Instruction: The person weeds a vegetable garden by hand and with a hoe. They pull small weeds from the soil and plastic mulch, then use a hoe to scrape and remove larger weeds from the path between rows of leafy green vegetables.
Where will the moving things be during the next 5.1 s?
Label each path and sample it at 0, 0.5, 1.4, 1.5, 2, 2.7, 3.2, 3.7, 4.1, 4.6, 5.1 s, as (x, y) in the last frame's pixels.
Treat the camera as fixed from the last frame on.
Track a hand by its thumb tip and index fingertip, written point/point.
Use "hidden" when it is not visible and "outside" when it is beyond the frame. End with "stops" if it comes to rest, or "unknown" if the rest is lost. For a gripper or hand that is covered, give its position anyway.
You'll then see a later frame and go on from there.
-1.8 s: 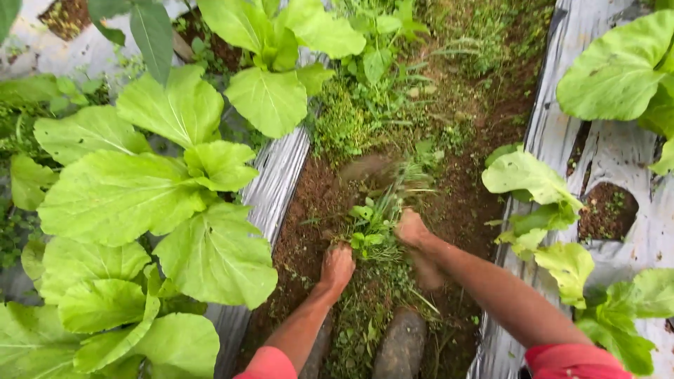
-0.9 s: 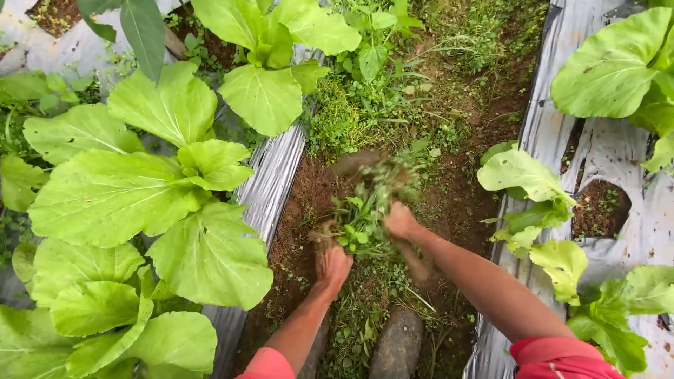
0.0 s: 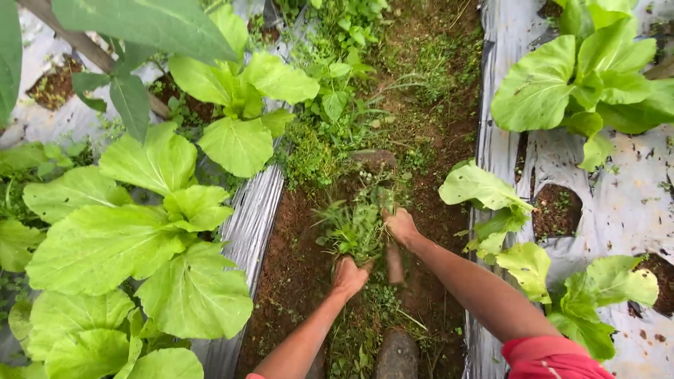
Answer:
bunch of leafy weeds and grass: (355, 227) (352, 215) (385, 235) stops
clump of fine-leaved weeds: (310, 158) (310, 158) (310, 158) (310, 158) (310, 158) (310, 158) (310, 158) (337, 173) (301, 160) (324, 143) (319, 149)
left hand: (366, 270)/(355, 270) (338, 236)/(332, 213) (380, 289)/(375, 281) (373, 284)/(369, 276) (277, 220)/(276, 210) (280, 210)/(286, 185) (277, 214)/(285, 184) stops
right hand: (379, 216)/(383, 222) (356, 226)/(365, 192) (390, 264)/(387, 259) (386, 259)/(381, 250) (319, 238)/(319, 228) (293, 181)/(303, 169) (297, 176)/(308, 163) (332, 180)/(336, 184) (294, 176)/(305, 158) (316, 151)/(325, 146) (307, 170)/(304, 154)

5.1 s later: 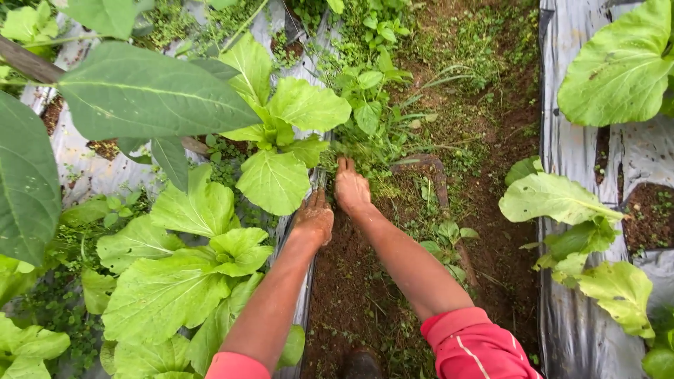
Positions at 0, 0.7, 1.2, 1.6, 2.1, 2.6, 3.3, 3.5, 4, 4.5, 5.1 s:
clump of fine-leaved weeds: (356, 160) (353, 158) (360, 203) (368, 158) (361, 182) (363, 159) (363, 157) (365, 160) (369, 171) (368, 178) (365, 193)
right hand: (345, 183)/(340, 168) (356, 187)/(349, 163) (365, 239)/(350, 229) (354, 180)/(346, 157) (353, 222)/(345, 208) (355, 184)/(344, 165) (351, 190)/(348, 175) (356, 188)/(351, 176) (349, 205)/(355, 181) (354, 210)/(352, 202) (326, 227)/(343, 196)

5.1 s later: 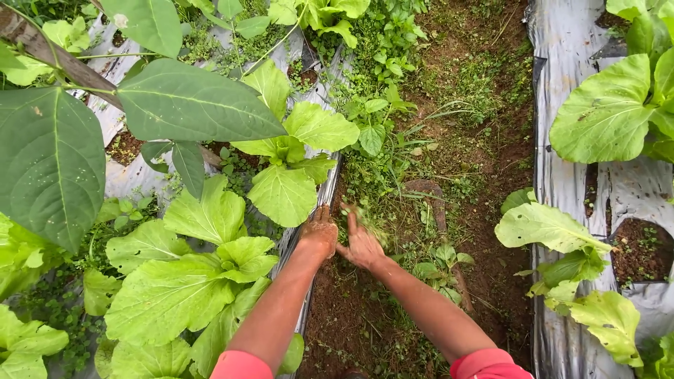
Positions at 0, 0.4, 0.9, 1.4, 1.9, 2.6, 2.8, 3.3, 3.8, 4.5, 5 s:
bunch of leafy weeds and grass: (435, 265) (435, 265) (435, 265) (435, 265) (435, 265) (435, 265) (435, 265) (435, 265) (435, 265) (435, 265) (451, 304)
clump of fine-leaved weeds: (371, 213) (370, 206) (375, 201) (402, 205) (397, 222) (397, 222) (397, 222) (375, 250) (378, 236) (394, 231) (419, 317)
right hand: (332, 243)/(349, 215) (341, 238)/(341, 224) (348, 233)/(350, 197) (407, 215)/(416, 207) (354, 229)/(354, 221) (364, 227)/(365, 212) (369, 226)/(370, 224) (355, 275)/(354, 256) (362, 259)/(363, 261) (374, 262)/(366, 243) (412, 316)/(418, 320)

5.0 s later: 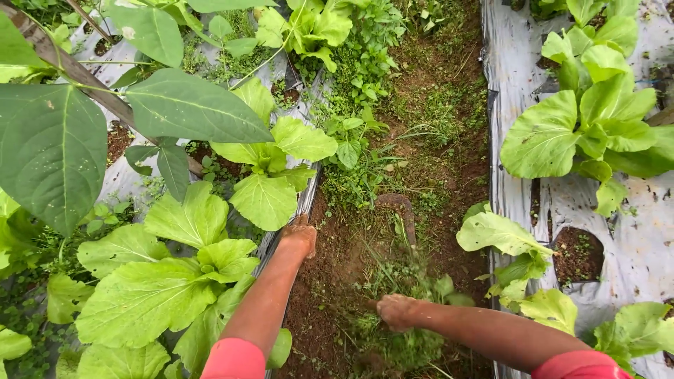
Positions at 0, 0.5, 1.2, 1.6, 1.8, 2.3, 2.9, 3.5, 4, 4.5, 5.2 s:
short hand hoe with wooden handle: (410, 234) (410, 234) (410, 234) (420, 222) (428, 201) (404, 247) (402, 248) (412, 224) (410, 234) (417, 237) (392, 274)
bunch of leafy weeds and grass: (416, 305) (398, 305) (398, 305) (398, 305) (405, 300) (418, 314) (409, 289) stops
clump of fine-leaved weeds: (388, 321) (357, 261) (370, 271) (387, 274) (389, 292) hidden hidden hidden hidden hidden hidden
left hand: (303, 254)/(307, 238) (304, 251)/(305, 235) (337, 249)/(327, 229) (391, 289)/(369, 269) (382, 299)/(373, 276) (399, 332)/(411, 313) (395, 340)/(410, 309) (400, 341)/(410, 317) (397, 342)/(411, 311) (398, 340)/(411, 309) (401, 345)/(409, 324)
right hand: (381, 321)/(387, 324) (365, 272)/(372, 263) (403, 249)/(408, 236) (411, 232)/(425, 226) (412, 213)/(421, 212) (407, 252)/(403, 250) (401, 256)/(404, 253) (399, 237)/(404, 233) (403, 243)/(406, 235) (412, 246)/(413, 247) (397, 281)/(395, 274)

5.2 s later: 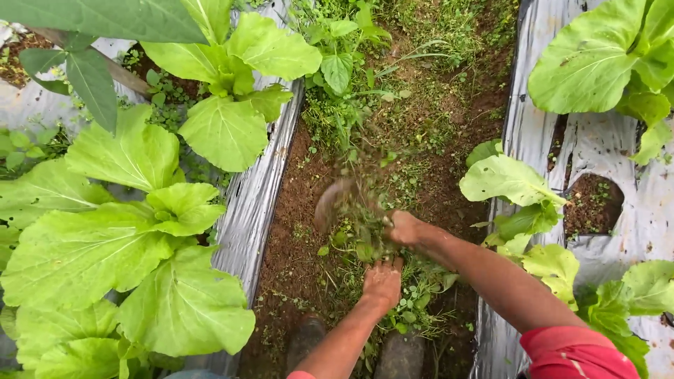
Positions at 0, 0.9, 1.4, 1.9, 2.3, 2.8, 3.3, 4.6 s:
short hand hoe with wooden handle: (379, 218) (404, 206) (407, 199) (381, 208) (376, 206) (387, 194) (409, 171) (404, 179)
left hand: (383, 290)/(393, 269) (389, 286)/(392, 258) (366, 234)/(348, 201) (353, 194)/(361, 158) (346, 196)/(356, 162) (341, 216)/(325, 190) (344, 228)/(332, 209) (333, 218)/(342, 236)
right hand: (383, 226)/(382, 218) (402, 221)/(406, 221) (406, 219)/(412, 211) (377, 225)/(385, 218) (368, 219)/(371, 227) (375, 205)/(379, 213) (391, 186)/(412, 164) (382, 215)/(357, 200)

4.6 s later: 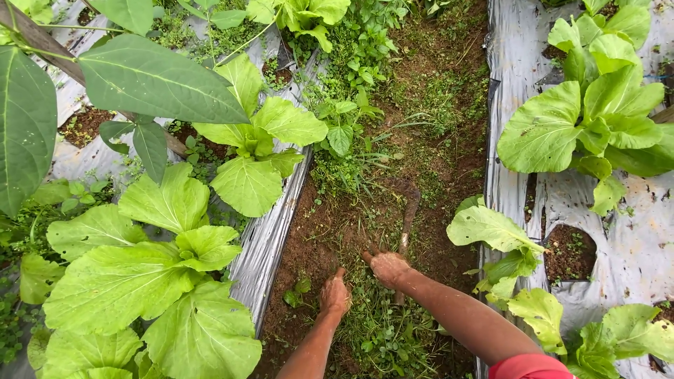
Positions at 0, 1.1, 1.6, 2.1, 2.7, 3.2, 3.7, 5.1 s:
small dark green weed tuft: hidden (255, 206) (252, 195) (240, 193) (237, 205) (239, 207) (254, 192) (242, 217)
left hand: (340, 269)/(348, 288) (233, 196)/(234, 152) (221, 195)/(232, 157) (215, 198)/(222, 156) stops
right hand: (385, 266)/(362, 252) (282, 226)/(284, 203) (260, 202)/(257, 198) (252, 209)/(245, 200) (247, 215)/(240, 202) (244, 223)/(245, 209) (264, 203)/(258, 189) (245, 231)/(242, 222)

